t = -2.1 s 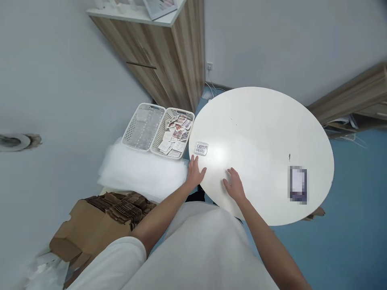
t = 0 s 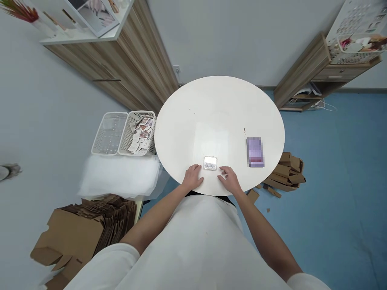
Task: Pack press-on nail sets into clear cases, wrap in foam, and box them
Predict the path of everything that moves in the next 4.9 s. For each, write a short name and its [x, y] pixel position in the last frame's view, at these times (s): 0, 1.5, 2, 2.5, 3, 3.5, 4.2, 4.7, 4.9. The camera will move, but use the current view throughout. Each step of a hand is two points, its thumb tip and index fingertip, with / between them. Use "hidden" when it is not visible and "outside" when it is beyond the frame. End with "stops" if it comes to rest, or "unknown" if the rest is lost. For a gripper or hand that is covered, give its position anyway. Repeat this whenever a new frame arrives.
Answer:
small clear case of press-on nails: [210, 164] [210, 164] [209, 168] [209, 172] [208, 176] [209, 171] [208, 169] hidden hidden
white foam wrapping sheet: [210, 156] [210, 163] [209, 160] [210, 160] [209, 165] [210, 162] [208, 164] [207, 169] [207, 171]
left hand: [201, 178]/[201, 167] [191, 169]/[193, 170] [196, 174]/[205, 171] [201, 181]/[204, 174] [200, 182]/[202, 178] [200, 172]/[204, 165] [196, 164]/[196, 159] [200, 182]/[205, 170] [199, 188]/[203, 176]
right hand: [218, 178]/[218, 169] [221, 175]/[221, 179] [217, 177]/[211, 174] [212, 183]/[210, 178] [210, 185]/[210, 181] [213, 172]/[212, 171] [220, 172]/[219, 164] [209, 184]/[208, 171] [208, 189]/[207, 176]

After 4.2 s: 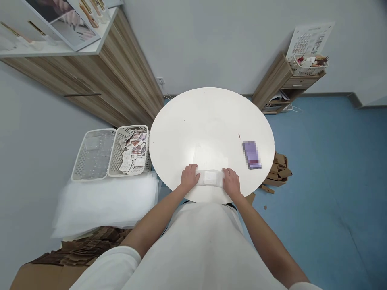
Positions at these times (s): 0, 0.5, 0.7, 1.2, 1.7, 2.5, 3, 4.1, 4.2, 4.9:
white foam wrapping sheet: [210, 172] [210, 178] [210, 180] [210, 181] [206, 171] [211, 171] [212, 178] [198, 176] [197, 178] [202, 179]
left hand: [199, 174]/[199, 168] [206, 192]/[209, 178] [207, 198]/[208, 184] [209, 192]/[208, 184] [197, 174]/[194, 179] [208, 183]/[212, 173] [208, 194]/[215, 182] [193, 180]/[186, 176] [191, 180]/[187, 180] [201, 186]/[204, 187]
right hand: [225, 179]/[222, 170] [216, 192]/[212, 179] [216, 197]/[212, 184] [214, 192]/[213, 183] [218, 175]/[217, 171] [221, 176]/[230, 169] [220, 180]/[218, 181] [206, 187]/[207, 175] [205, 188]/[205, 176] [205, 188]/[203, 178]

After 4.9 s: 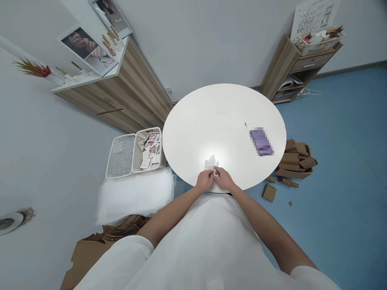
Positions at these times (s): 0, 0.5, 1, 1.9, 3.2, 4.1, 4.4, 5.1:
white foam wrapping sheet: [212, 169] [213, 171] [213, 172] [215, 167] [176, 148] [173, 146] stops
left hand: [211, 175]/[215, 177] [215, 185]/[215, 173] [210, 183]/[213, 173] [212, 173]/[207, 167] [177, 158]/[172, 155] [171, 155]/[167, 152] [172, 161]/[170, 158] [172, 203]/[168, 196]
right hand: [216, 177]/[213, 169] [215, 183]/[213, 170] [221, 182]/[216, 175] [223, 169]/[221, 158] [176, 152]/[177, 147] [175, 151]/[181, 146] [180, 161]/[184, 155] [182, 191]/[182, 190]

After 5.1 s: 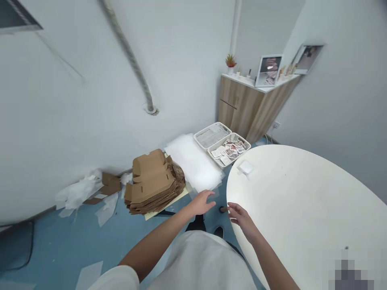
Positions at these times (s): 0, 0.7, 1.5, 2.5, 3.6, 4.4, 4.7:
brown cardboard mailer box: [149, 177] [149, 177] [152, 178] [149, 176] [208, 189] [281, 220] [273, 220]
left hand: [216, 203]/[215, 195] [155, 197]/[156, 189] [151, 195]/[154, 199] [144, 203]/[145, 199] [179, 187]/[178, 189] [265, 211]/[262, 208] [256, 208]/[254, 208]
right hand: [231, 208]/[227, 205] [173, 193]/[169, 187] [161, 196]/[160, 194] [163, 184]/[165, 172] [238, 220]/[238, 213] [303, 258]/[303, 246] [291, 261]/[305, 254]

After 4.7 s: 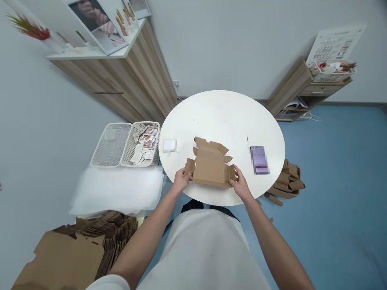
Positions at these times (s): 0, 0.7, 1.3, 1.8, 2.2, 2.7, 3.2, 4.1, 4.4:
brown cardboard mailer box: [210, 164] [215, 167] [218, 167] [215, 163] [215, 163] [211, 166] [211, 167] [209, 171] [208, 172]
left hand: [193, 172]/[193, 171] [194, 173]/[193, 171] [207, 190]/[210, 175] [206, 183]/[209, 170] [205, 179]/[210, 161] [197, 184]/[197, 164] [190, 179]/[189, 171] [191, 180]/[190, 178] [189, 183]/[191, 178]
right hand: [230, 179]/[234, 165] [229, 186]/[238, 174] [235, 162]/[238, 154] [231, 156]/[231, 150] [232, 163]/[232, 155] [221, 186]/[217, 167] [222, 188]/[217, 169] [211, 196]/[213, 172] [211, 198]/[213, 173]

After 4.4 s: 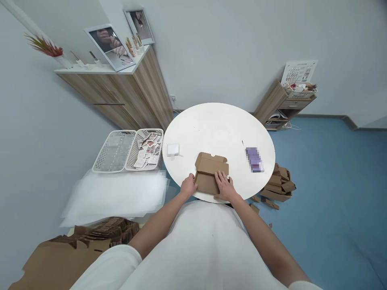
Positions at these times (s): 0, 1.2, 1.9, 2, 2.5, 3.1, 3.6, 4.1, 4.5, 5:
brown cardboard mailer box: [210, 173] [213, 170] [215, 171] [215, 171] [218, 170] [224, 155] stops
left hand: [193, 184]/[194, 180] [207, 189]/[201, 168] [210, 192]/[204, 170] [210, 192]/[204, 170] [205, 187]/[201, 180] [218, 171]/[212, 166] [211, 173]/[203, 169] [179, 169]/[175, 168] [174, 154]/[167, 149] [174, 156]/[170, 151]
right hand: [215, 197]/[215, 173] [234, 180]/[231, 180] [227, 186]/[228, 183] [227, 185]/[228, 183] [229, 185]/[232, 183] [236, 171]/[236, 166] [236, 176]/[239, 169] [207, 188]/[205, 186] [181, 154]/[183, 153] [177, 151]/[180, 151]

